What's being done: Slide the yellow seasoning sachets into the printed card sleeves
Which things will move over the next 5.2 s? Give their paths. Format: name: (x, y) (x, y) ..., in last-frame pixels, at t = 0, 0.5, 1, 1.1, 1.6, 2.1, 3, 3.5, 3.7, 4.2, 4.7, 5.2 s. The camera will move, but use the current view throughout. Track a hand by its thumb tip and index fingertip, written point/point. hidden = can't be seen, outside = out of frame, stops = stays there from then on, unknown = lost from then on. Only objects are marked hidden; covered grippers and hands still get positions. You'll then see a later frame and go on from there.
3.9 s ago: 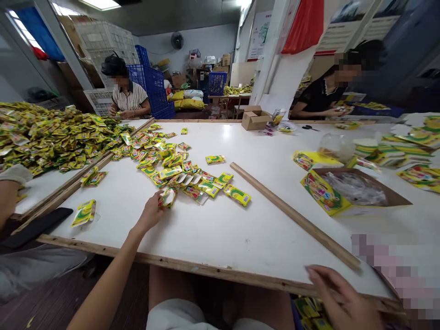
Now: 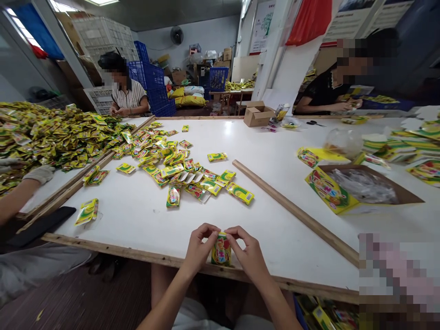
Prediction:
yellow printed card packet: (173, 196) (173, 196) (179, 203) (188, 216) (222, 245) (218, 249) (219, 250) (237, 256) (338, 301) hidden hidden hidden
yellow printed card packet: (201, 193) (201, 193) (201, 193) (201, 193) (201, 193) (201, 193) (201, 193) (201, 193) (201, 193) (215, 210) (236, 249) (238, 253)
left hand: (218, 232)/(221, 233) (218, 236)/(219, 227) (181, 212)/(176, 200) (188, 223)/(183, 212) (220, 243)/(217, 225) (215, 239)/(219, 232) (219, 232)/(221, 232) (223, 239)/(228, 232) (207, 214)/(213, 203) (220, 216)/(222, 217) (228, 236)/(227, 228) (235, 241)/(241, 238)
right hand: (227, 234)/(224, 234) (240, 242)/(235, 242) (295, 278)/(291, 271) (270, 265)/(267, 260) (230, 239)/(234, 228) (227, 231)/(225, 223) (226, 232)/(224, 234) (250, 245)/(245, 242) (337, 280)/(334, 274) (250, 253)/(251, 241) (239, 242)/(245, 230) (246, 239)/(243, 235)

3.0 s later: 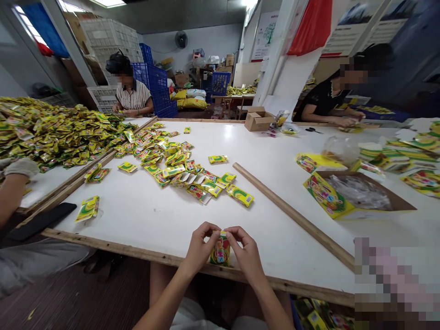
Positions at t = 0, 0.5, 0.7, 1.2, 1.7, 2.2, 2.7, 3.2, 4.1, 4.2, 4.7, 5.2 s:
yellow printed card packet: (220, 248) (238, 254) (334, 300) hidden hidden hidden hidden hidden hidden hidden hidden hidden
yellow printed card packet: (201, 194) (201, 194) (201, 194) (217, 211) (236, 248) (238, 253) (239, 254) (238, 253) hidden hidden hidden hidden
yellow printed card packet: hidden hidden hidden hidden hidden hidden hidden (181, 180) (180, 179) (180, 180) (231, 239) (235, 250)
left hand: (220, 231)/(221, 232) (224, 239)/(228, 232) (208, 214)/(214, 204) (221, 216)/(223, 218) (229, 236)/(228, 228) (235, 241)/(241, 238) (237, 241)/(239, 238) (236, 241)/(239, 238) (185, 185)/(188, 174) (182, 184)/(188, 180) (233, 233)/(236, 238) (234, 244)/(236, 238)
right hand: (227, 232)/(225, 234) (250, 245)/(245, 242) (333, 281)/(330, 276) (250, 253)/(251, 241) (239, 242)/(245, 231) (246, 239)/(243, 236) (245, 244)/(242, 240) (245, 243)/(241, 238) (321, 284)/(319, 278) (292, 273)/(289, 271) (235, 244)/(234, 235) (242, 246)/(239, 236)

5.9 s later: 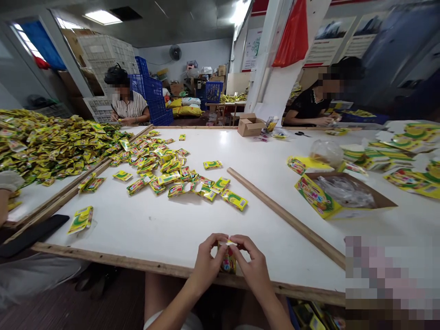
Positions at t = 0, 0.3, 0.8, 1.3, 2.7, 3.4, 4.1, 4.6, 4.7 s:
yellow printed card packet: (178, 189) (178, 189) (178, 189) (180, 190) (226, 254) (228, 254) (248, 260) hidden hidden
yellow printed card packet: hidden hidden hidden hidden (192, 191) (192, 191) (192, 191) (195, 193) (202, 206)
left hand: (227, 244)/(230, 240) (226, 238)/(228, 240) (223, 244)/(226, 236) (186, 196)/(185, 183) (223, 241)/(227, 240) (228, 237)/(229, 236) (222, 236)/(224, 229) (201, 201)/(200, 190) (205, 212)/(203, 200)
right hand: (233, 245)/(231, 241) (232, 238)/(232, 239) (246, 249)/(241, 246) unknown

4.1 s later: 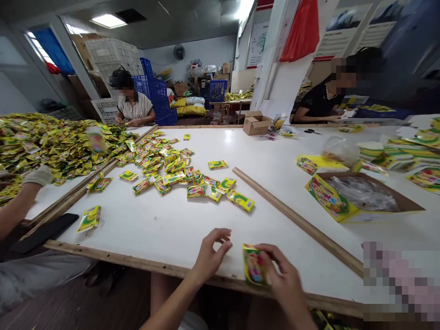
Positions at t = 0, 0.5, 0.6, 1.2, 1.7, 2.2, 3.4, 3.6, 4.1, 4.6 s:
yellow printed card packet: (197, 192) (199, 193) (207, 207) (231, 253) (230, 257) (230, 256) hidden hidden hidden hidden
yellow printed card packet: (214, 194) (214, 194) (214, 194) (214, 194) (214, 194) (214, 194) (214, 198) (220, 223) (229, 255) (224, 257)
left hand: (228, 238)/(230, 231) (205, 202)/(205, 190) (210, 213)/(208, 200) (228, 247)/(225, 236) (226, 241)/(226, 234) (228, 236)/(228, 237) (211, 197)/(211, 200) (219, 219)/(220, 219) (221, 242)/(217, 233) (218, 248)/(219, 238)

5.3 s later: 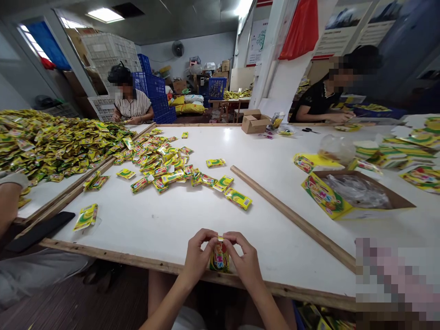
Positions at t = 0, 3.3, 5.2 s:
yellow printed card packet: (87, 217) (95, 205) hidden
long wooden stick: (293, 218) (236, 165) (187, 149)
left hand: (217, 238)/(219, 238) (114, 211)/(95, 211) (141, 158)/(140, 158)
right hand: (227, 239)/(223, 239) (246, 175)/(246, 180) (198, 149)/(198, 148)

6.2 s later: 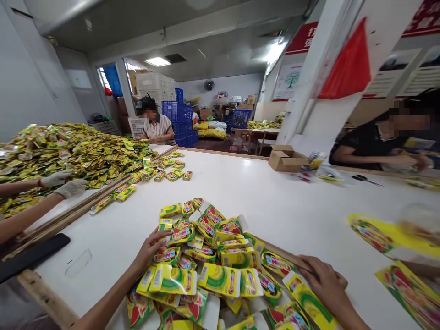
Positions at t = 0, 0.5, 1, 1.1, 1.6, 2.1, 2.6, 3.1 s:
yellow printed card packet: (170, 210) (173, 212) (170, 206) (173, 203) outside outside outside outside
long wooden stick: (275, 251) (286, 258) (327, 250) (319, 252) (338, 284) stops
heap of yellow card packets: (213, 270) (219, 286) (223, 288) stops
left hand: (166, 239)/(171, 233) (170, 218)/(169, 204) (172, 210)/(166, 200) (176, 209)/(168, 199) outside outside outside outside
right hand: (302, 267)/(297, 260) (346, 295)/(333, 279) outside/(424, 302) (410, 315)/(398, 299) outside outside outside outside

